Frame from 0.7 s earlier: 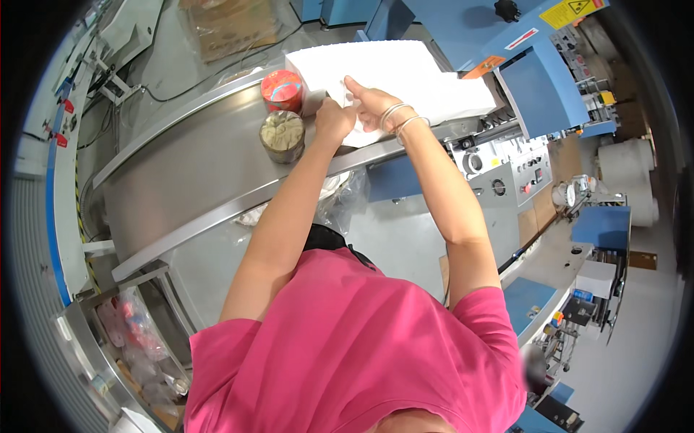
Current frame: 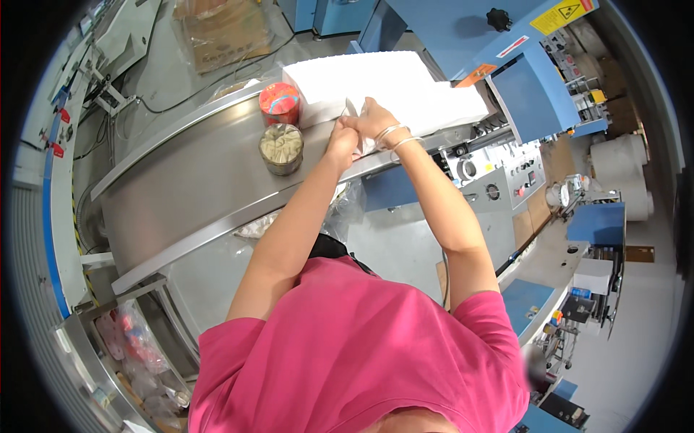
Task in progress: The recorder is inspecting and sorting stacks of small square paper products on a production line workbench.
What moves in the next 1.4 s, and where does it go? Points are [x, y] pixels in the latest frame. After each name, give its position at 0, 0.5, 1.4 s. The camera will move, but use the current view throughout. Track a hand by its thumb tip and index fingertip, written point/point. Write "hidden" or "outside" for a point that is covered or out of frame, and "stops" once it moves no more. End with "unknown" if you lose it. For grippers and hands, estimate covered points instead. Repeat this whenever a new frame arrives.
left hand: [358, 126]/[357, 119] [363, 120]/[347, 113] [295, 146]/[275, 117]
right hand: [345, 121]/[366, 104] [370, 145]/[370, 135] [361, 156]/[370, 134]

